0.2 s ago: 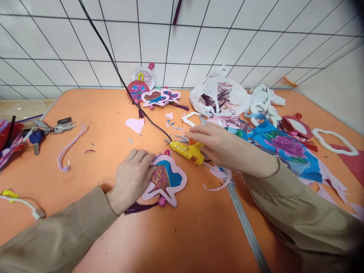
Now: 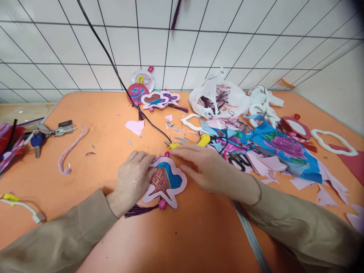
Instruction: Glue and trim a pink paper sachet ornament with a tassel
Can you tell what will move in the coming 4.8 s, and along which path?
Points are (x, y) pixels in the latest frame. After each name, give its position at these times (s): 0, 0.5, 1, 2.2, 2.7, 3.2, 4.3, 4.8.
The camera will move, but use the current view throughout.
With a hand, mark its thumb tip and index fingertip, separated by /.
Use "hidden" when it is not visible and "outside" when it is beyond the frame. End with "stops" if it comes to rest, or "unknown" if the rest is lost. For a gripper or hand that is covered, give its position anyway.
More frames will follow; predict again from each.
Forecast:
pink-edged sachet ornament with purple tassel: (165, 179) (163, 180) (169, 180) (169, 187) (169, 191) (170, 185) (169, 181) (169, 185)
left hand: (153, 166)/(154, 161) (153, 166)/(155, 158) (157, 167)/(159, 158) (169, 171)/(168, 173) (168, 166)/(164, 179) (170, 166)/(165, 179) (167, 168)/(161, 174) (168, 166)/(161, 176)
right hand: (181, 161)/(169, 157) (172, 169)/(164, 149) (173, 164)/(168, 164) (169, 167)/(169, 174) (167, 167)/(174, 179) (171, 164)/(175, 175) (174, 162)/(177, 169) (174, 163)/(181, 170)

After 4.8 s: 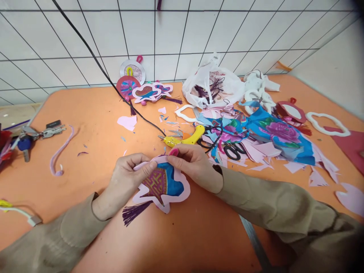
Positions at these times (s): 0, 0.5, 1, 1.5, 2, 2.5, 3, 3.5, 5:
yellow hot glue gun: (184, 140) (184, 140) (184, 140) (184, 145) (195, 130) (189, 152) (181, 154) (181, 155) (184, 155)
pink-edged sachet ornament with purple tassel: (162, 180) (161, 181) (160, 183) (151, 180) stops
left hand: (160, 161)/(154, 171) (162, 165)/(155, 167) (163, 168)/(162, 163) (148, 162)/(151, 164) (148, 161)/(153, 161) (148, 162)/(147, 173) stops
right hand: (166, 157)/(174, 164) (164, 158)/(168, 159) (166, 163)/(169, 165) (202, 138)/(190, 138) (193, 133)/(188, 123) (190, 151)/(186, 151) (181, 150)/(185, 153) (178, 150)/(188, 153) (183, 151)/(191, 153)

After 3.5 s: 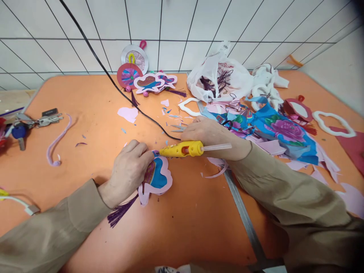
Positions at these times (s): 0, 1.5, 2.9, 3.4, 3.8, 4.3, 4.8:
yellow hot glue gun: (184, 149) (187, 149) (192, 149) (178, 138) (180, 132) stops
left hand: (149, 156)/(147, 168) (147, 157)/(147, 168) (148, 158)/(147, 169) (150, 156)/(148, 166) (148, 155)/(155, 150) (146, 155)/(153, 146) (145, 156)/(153, 146)
right hand: (180, 144)/(191, 148) (185, 145)/(193, 148) (189, 142)/(197, 146) (188, 132)/(172, 124) (193, 133)/(176, 126) (164, 166)/(168, 165) (167, 150)/(166, 153)

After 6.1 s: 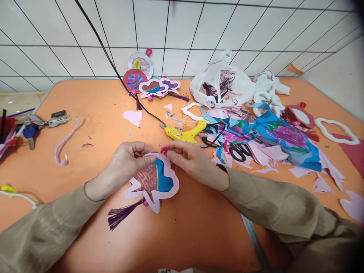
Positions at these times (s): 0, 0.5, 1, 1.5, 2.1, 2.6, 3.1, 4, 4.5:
pink-edged sachet ornament with purple tassel: (153, 178) (158, 177) (155, 181) (155, 182) (157, 170) (160, 175) (160, 177) (166, 161) (164, 169)
left hand: (159, 157)/(154, 160) (166, 157)/(159, 161) (162, 153)/(156, 167) (159, 146)/(154, 169) (161, 152)/(151, 162) (162, 149)/(151, 168) (165, 151)/(153, 167) (159, 145)/(155, 159) (161, 153)/(154, 161)
right hand: (164, 153)/(163, 155) (164, 157)/(166, 166) (163, 161)/(172, 171) (163, 163)/(173, 172) (172, 147)/(171, 157) (166, 154)/(173, 162) (165, 155)/(168, 159) (173, 145)/(175, 152) (171, 152)/(172, 157)

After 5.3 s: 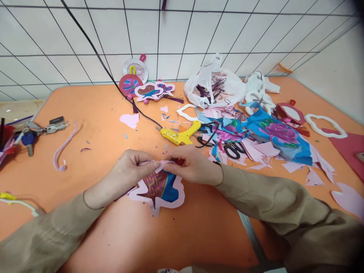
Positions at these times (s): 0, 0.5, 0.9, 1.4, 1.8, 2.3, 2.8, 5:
pink-edged sachet ornament with purple tassel: (160, 186) (159, 175) (156, 173) (154, 168) (156, 164) (158, 154) (161, 169) (165, 177)
left hand: (163, 160)/(156, 174) (160, 155)/(158, 165) (158, 151)/(155, 164) (154, 147)/(151, 162) (152, 144)/(146, 161) (146, 139)/(144, 158) (157, 150)/(147, 168) (164, 168)/(157, 169)
right hand: (162, 164)/(167, 167) (163, 160)/(170, 164) (162, 157)/(170, 163) (163, 155)/(169, 161) (165, 151)/(168, 153) (169, 142)/(168, 140) (168, 145)/(165, 141) (249, 99)/(228, 101)

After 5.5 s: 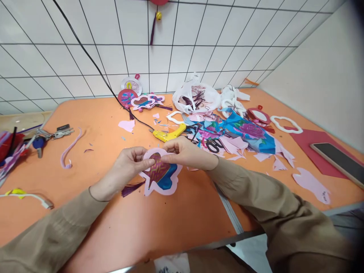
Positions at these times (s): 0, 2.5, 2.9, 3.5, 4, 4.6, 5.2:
yellow hot glue gun: (169, 135) (170, 135) (178, 139) (176, 146) (176, 150) (179, 148) (178, 149)
left hand: (159, 160)/(156, 160) (153, 164)/(151, 167) stops
right hand: (159, 160)/(162, 162) (177, 134)/(169, 129) (173, 142)/(175, 142) (175, 147)/(181, 148) (176, 150)/(182, 148) (182, 148)/(182, 149) (182, 148)/(185, 148)

